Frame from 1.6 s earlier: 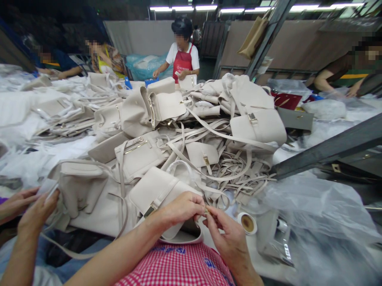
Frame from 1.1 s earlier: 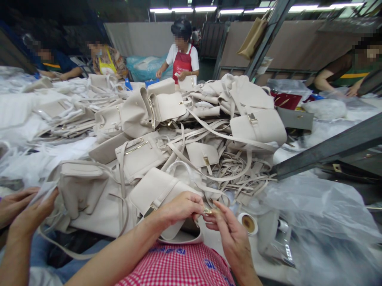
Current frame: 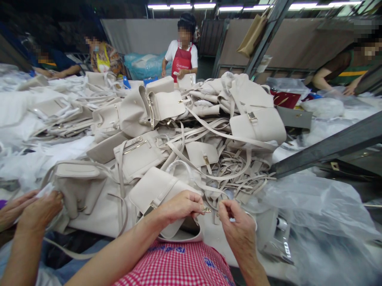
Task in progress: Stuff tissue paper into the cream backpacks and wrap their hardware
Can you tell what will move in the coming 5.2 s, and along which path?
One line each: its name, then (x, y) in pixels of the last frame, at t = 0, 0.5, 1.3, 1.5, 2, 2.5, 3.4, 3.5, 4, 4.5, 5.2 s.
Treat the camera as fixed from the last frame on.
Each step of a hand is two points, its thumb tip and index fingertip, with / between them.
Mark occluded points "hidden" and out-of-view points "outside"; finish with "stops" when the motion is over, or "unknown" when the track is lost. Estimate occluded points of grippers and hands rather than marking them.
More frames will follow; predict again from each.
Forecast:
cream backpack with gold clasp: (161, 195) (160, 193) (170, 202) (176, 200) (174, 196) (172, 198) (160, 205) (163, 204) (163, 192) (169, 189) (171, 186)
white tissue paper sheet: hidden hidden hidden hidden hidden hidden (119, 221) (119, 235) (168, 215) (218, 208) (218, 212)
left hand: (207, 212)/(201, 214) (195, 209)/(204, 202) (152, 206)/(145, 206) (160, 206)/(154, 207) (157, 203)/(152, 206) (153, 202)/(149, 205) (122, 212)/(129, 202) (126, 217)/(133, 208) (163, 218)/(162, 222) (169, 161)/(168, 158) (168, 161)/(168, 163)
right hand: (222, 205)/(219, 210) (237, 241)/(229, 240) (240, 239)/(238, 227) (241, 227)/(246, 219) (229, 222)/(226, 212) (228, 219)/(229, 223) (186, 230)/(182, 217) (181, 229)/(176, 221) (185, 231)/(189, 203) (234, 214)/(232, 203) unknown

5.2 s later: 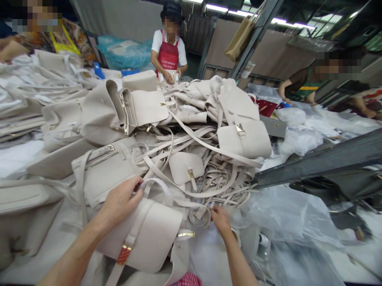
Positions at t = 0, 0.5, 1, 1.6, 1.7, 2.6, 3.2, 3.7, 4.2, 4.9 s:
cream backpack with gold clasp: (143, 234) (142, 242) outside stops
cream tag with thin strap and gold stud: hidden (228, 195) (140, 221) (151, 204) (154, 203) (143, 236) (134, 251) (138, 253) (141, 247) (139, 246)
left hand: (142, 189)/(143, 190) (136, 193)/(143, 184) (142, 228)/(152, 231) (143, 188)/(146, 182) (144, 188)/(150, 180) (133, 232)/(151, 224) (130, 267)/(132, 255) (138, 268)/(131, 269) (135, 257)/(129, 270) (140, 263)/(130, 258)

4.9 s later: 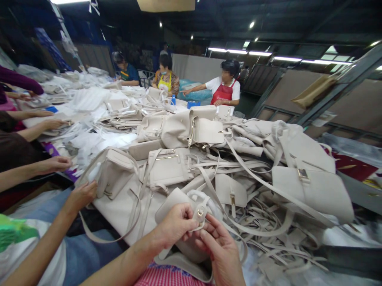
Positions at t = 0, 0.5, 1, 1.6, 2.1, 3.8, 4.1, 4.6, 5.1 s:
cream backpack with gold clasp: (181, 222) (181, 222) (181, 222) (181, 222) (195, 232) (194, 233) (180, 221) (175, 217) (172, 219)
white tissue paper sheet: hidden hidden hidden hidden hidden (229, 284) (205, 240) (210, 250) (194, 238)
cream tag with thin strap and gold stud: (200, 214) (201, 214) (201, 216) (203, 224) (184, 249) (189, 246) (188, 248) (187, 240) (182, 239)
left hand: (201, 225)/(192, 219) (204, 224)/(195, 222) (196, 226)/(198, 234) (202, 215)/(201, 221) (204, 217)/(200, 219) (196, 234)/(207, 231) (197, 236)/(191, 235) (192, 230)/(188, 229) (188, 229)/(186, 228)
right hand: (202, 229)/(206, 215) (202, 226)/(204, 217) (199, 228)/(205, 224) (206, 229)/(210, 224) (182, 267)/(174, 262) outside (209, 247)/(201, 238) (216, 244)/(209, 244) (198, 231)/(197, 224)

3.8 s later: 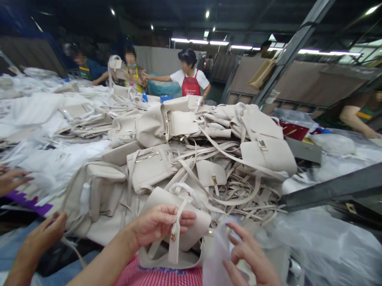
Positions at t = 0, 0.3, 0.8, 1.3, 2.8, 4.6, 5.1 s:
cream backpack with gold clasp: (176, 225) (164, 217) (162, 215) (160, 216) (161, 214) (167, 216) (167, 216)
white tissue paper sheet: (216, 256) (192, 226) (196, 233) (180, 228) (174, 230) (213, 237) (192, 242)
cream tag with thin strap and gold stud: (174, 238) (174, 241) (172, 233) (168, 234) (164, 230) hidden hidden
left hand: (179, 224)/(190, 218) (180, 226)/(176, 227) (176, 222)/(173, 223) (173, 222)/(171, 222) (170, 218)/(171, 210) (204, 212)/(203, 210) (190, 204)/(190, 207)
right hand: (228, 261)/(233, 271) (196, 231)/(188, 226) (199, 227)/(195, 229) (183, 221)/(183, 214) (176, 210)/(176, 210) unknown

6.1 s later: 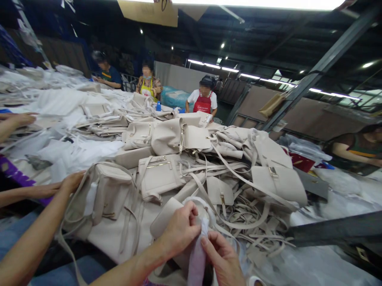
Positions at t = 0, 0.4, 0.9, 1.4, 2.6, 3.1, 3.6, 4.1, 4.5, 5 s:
white tissue paper sheet: (198, 256) (194, 258) (187, 259) (192, 256) (198, 247) (193, 247) (197, 233) (196, 224) (191, 235) (183, 250)
left hand: (197, 229)/(199, 221) (208, 233)/(205, 234) (207, 227)/(199, 227) (209, 229)/(202, 239) (213, 222)/(205, 224) (207, 218)/(203, 227) (201, 224)/(203, 235) (197, 236)/(206, 225) (196, 221)/(199, 224) (195, 220)/(187, 221)
right hand: (202, 238)/(202, 244) (207, 236)/(204, 234) (204, 227)/(201, 232) (207, 222)/(205, 233) unknown

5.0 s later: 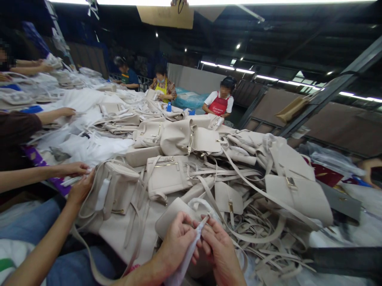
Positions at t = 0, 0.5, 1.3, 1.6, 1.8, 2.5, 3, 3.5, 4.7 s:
white tissue paper sheet: (187, 256) (193, 262) (191, 274) (192, 276) (192, 261) (189, 272) (199, 246) (187, 271) (189, 254)
left hand: (201, 226)/(193, 226) (206, 237)/(196, 228) (202, 238)/(199, 243) (200, 230)/(197, 238) (201, 250)/(191, 241) (205, 256)/(202, 242) (196, 245)/(206, 241) (202, 247)/(199, 236) (195, 236)/(187, 247)
right hand: (201, 225)/(200, 219) (206, 224)/(198, 214) (207, 240)/(198, 218) (209, 240)/(200, 220) (208, 231)/(200, 218) (215, 229)/(198, 227) (219, 230)/(203, 237) (203, 236)/(199, 240) (208, 230)/(207, 239)

